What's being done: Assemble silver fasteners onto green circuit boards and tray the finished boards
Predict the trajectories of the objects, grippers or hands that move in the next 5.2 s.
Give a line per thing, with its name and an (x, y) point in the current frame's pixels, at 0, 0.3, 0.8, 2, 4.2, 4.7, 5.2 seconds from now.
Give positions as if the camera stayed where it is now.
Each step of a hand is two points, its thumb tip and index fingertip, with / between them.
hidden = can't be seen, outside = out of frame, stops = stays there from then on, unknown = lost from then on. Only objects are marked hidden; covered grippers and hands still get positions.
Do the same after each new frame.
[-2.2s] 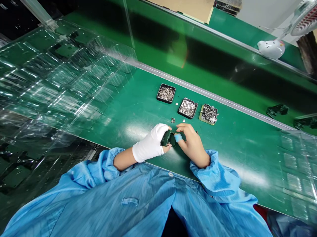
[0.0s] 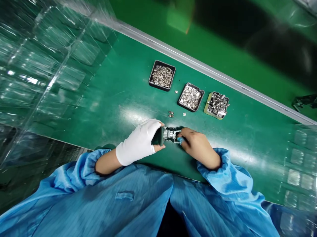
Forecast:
black L-shaped hex key: (177, 132) (183, 137) (202, 151) stops
left hand: (162, 144)/(164, 127) (165, 143)/(164, 125) (165, 147)/(170, 130) (163, 132)/(170, 127) (75, 106)/(87, 106) outside (30, 98)/(67, 67)
right hand: (184, 140)/(178, 139) (185, 134)/(182, 134) (224, 118)/(218, 114) (173, 132)/(170, 134) unknown

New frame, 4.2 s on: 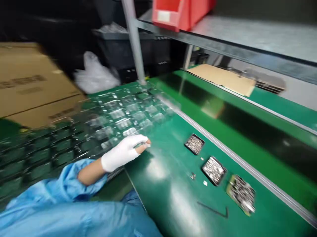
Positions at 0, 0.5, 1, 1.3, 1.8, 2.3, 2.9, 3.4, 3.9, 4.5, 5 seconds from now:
dark green board assembly: hidden hidden (150, 133) (180, 202) (185, 213) (185, 213) (186, 208) (181, 205) (181, 209) (183, 206) (184, 208)
left hand: (146, 144)/(147, 145) (137, 98)/(142, 97) (147, 140)/(156, 128) (171, 201)/(180, 181) (201, 157)/(199, 159) (195, 211)/(186, 214) (185, 215)/(178, 221) (180, 210)/(190, 197) (178, 218)/(189, 202) (186, 204)/(191, 203) (184, 215)/(191, 197)

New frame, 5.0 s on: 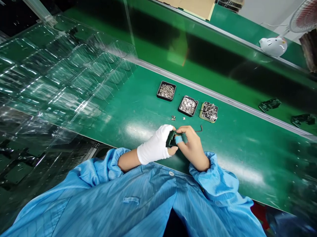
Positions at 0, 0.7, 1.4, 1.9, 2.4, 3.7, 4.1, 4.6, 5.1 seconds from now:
black L-shaped hex key: (198, 130) (198, 130) (198, 130) (198, 130) (198, 130) (198, 130) (198, 130) (198, 130) (186, 132)
left hand: (174, 143)/(175, 130) (168, 129)/(171, 122) (167, 121)/(169, 122) (176, 114)/(175, 119) (176, 108)/(174, 113) (170, 143)/(174, 134) (171, 138)/(171, 133) (168, 132)/(168, 133) (166, 142)/(169, 127)
right hand: (180, 137)/(176, 134) (193, 113)/(188, 112) (189, 108)/(189, 111) (179, 115)/(178, 116) (189, 106)/(187, 104) (180, 139)/(176, 139) (180, 139)/(174, 136) (178, 138)/(173, 137) (192, 134)/(187, 133)

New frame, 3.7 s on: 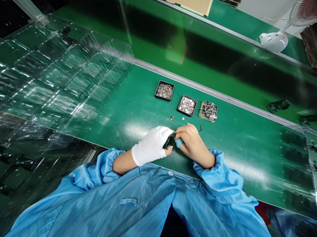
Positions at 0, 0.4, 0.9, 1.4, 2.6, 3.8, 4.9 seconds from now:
dark green board assembly: (170, 142) (168, 141) (168, 141) (169, 135) (168, 134) (175, 132) (173, 139)
black L-shaped hex key: (200, 130) (200, 130) (200, 130) (186, 132) (177, 130) (201, 132) (201, 132)
left hand: (169, 144)/(174, 135) (170, 139)/(170, 134) (167, 133)/(167, 134) (165, 143)/(168, 127) (162, 142)/(168, 126) (169, 147)/(169, 122) (169, 131)/(170, 129)
right hand: (179, 140)/(175, 140) (179, 140)/(173, 137) (177, 139)/(172, 138) (191, 135)/(187, 134) (185, 139)/(178, 139) (179, 140)/(178, 139) (218, 117)/(215, 118)

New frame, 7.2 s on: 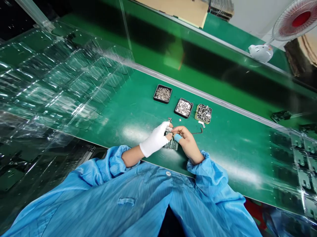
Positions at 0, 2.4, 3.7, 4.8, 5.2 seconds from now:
dark green board assembly: hidden (137, 115) (171, 141) stops
left hand: (171, 134)/(172, 128) (138, 125)/(138, 104) (174, 130)/(171, 133) (172, 146)/(175, 134) (173, 149)/(175, 135)
right hand: (176, 133)/(175, 130) (179, 136)/(177, 116) (178, 137)/(169, 133) (178, 142)/(177, 142) (179, 140)/(177, 141)

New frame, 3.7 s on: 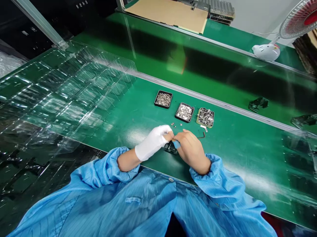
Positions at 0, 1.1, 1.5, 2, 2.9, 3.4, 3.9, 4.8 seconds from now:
left hand: (174, 136)/(171, 139) (173, 152)/(176, 140) (174, 155)/(175, 140) (174, 156)/(175, 140) (174, 143)/(177, 140) (174, 152)/(176, 141) (169, 144)/(172, 141) (165, 132)/(168, 131)
right hand: (178, 143)/(169, 139) (179, 147)/(177, 148) (179, 146)/(178, 147) (180, 146)/(178, 147) (177, 145)/(176, 146) (180, 145)/(176, 144) (177, 150)/(171, 143) (190, 113)/(187, 113)

